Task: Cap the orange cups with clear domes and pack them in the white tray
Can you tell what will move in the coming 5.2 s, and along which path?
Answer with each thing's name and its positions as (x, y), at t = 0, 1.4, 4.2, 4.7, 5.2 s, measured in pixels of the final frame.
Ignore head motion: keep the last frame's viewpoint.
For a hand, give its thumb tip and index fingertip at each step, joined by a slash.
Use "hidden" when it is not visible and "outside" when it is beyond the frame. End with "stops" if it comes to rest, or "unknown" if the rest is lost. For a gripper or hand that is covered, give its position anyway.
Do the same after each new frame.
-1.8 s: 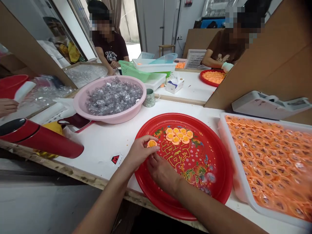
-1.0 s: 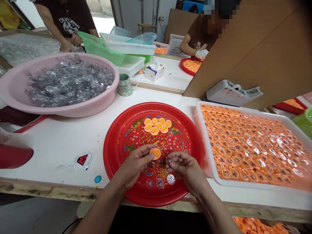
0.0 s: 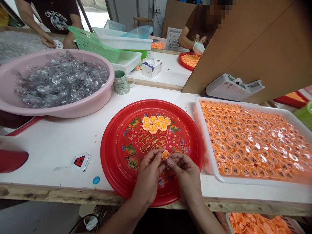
orange cup: (147, 126) (147, 126) (147, 126) (146, 126) (145, 136)
left hand: (165, 152)/(166, 152) (170, 157)/(168, 153) unknown
right hand: (167, 158)/(170, 156) (178, 159)/(171, 158) unknown

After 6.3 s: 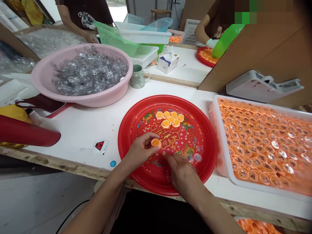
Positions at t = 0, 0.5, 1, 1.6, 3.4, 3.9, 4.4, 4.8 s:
orange cup: (156, 143) (161, 152) (167, 156) (175, 160) (184, 138) (277, 118) hidden hidden
orange cup: (166, 124) (166, 124) (166, 124) (166, 124) (166, 124) (166, 124) (164, 130) (161, 145)
clear plastic dome: hidden (178, 157) (180, 155) (180, 157) (203, 132) (290, 113) hidden hidden
left hand: (160, 146)/(160, 140) (168, 156)/(168, 146) (174, 161)/(174, 149) (182, 162)/(184, 156) (181, 139)/(178, 132) unknown
right hand: (175, 167)/(162, 161) (184, 160)/(180, 154) (186, 159)/(186, 157) (182, 155)/(186, 156) (211, 131)/(210, 132) (298, 100)/(298, 101) unknown

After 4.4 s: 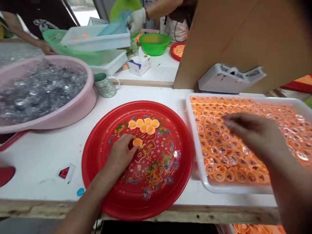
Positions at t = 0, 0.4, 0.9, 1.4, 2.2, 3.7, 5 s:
orange cup: (137, 142) (132, 162) (132, 169) (136, 170) (141, 172) (151, 176) (150, 175)
clear plastic dome: hidden hidden (143, 187) (147, 183) (147, 180) (149, 178) (149, 177)
left hand: (138, 143)/(137, 141) (132, 165)/(131, 164) (133, 172)/(133, 169) (140, 176)/(135, 168) (140, 170)/(140, 166) (151, 183)/(154, 168) (151, 179)/(153, 173)

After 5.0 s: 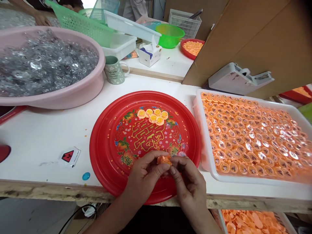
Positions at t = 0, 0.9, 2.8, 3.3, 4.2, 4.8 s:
orange cup: (164, 161) (171, 167) (269, 103) hidden hidden hidden
orange cup: (141, 114) (141, 114) hidden (136, 126) (153, 154) (158, 152)
clear plastic dome: (165, 162) (171, 167) (269, 102) hidden hidden hidden
left hand: (168, 163)/(169, 158) (169, 171)/(179, 158) unknown
right hand: (173, 169)/(171, 164) (173, 169)/(174, 168) (272, 92)/(271, 94) (232, 127)/(229, 126) (170, 163)/(160, 153) (175, 152)/(176, 147)

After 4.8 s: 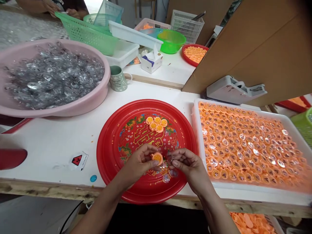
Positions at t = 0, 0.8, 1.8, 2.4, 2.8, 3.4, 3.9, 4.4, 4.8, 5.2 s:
orange cup: (157, 159) (166, 155) (172, 157) (173, 155) (190, 147) (273, 114) hidden hidden hidden hidden
orange cup: (150, 120) (150, 120) (150, 120) (150, 120) (150, 120) (150, 120) (145, 116) (149, 147) (150, 151) (153, 153)
clear plastic dome: (169, 156) (168, 157) (170, 161) (171, 159) (186, 150) (267, 115) hidden hidden hidden hidden
left hand: (160, 161)/(159, 153) (168, 158)/(170, 153) (168, 162)/(176, 151) (165, 159)/(173, 153) (161, 141)/(165, 136) unknown
right hand: (172, 162)/(173, 156) (170, 160)/(172, 156) (176, 162)/(175, 165) (174, 162)/(172, 154) (187, 150)/(185, 148) (274, 108)/(272, 109) (283, 108)/(270, 112) (175, 163)/(168, 157) (170, 160)/(165, 161) (172, 153)/(173, 157)

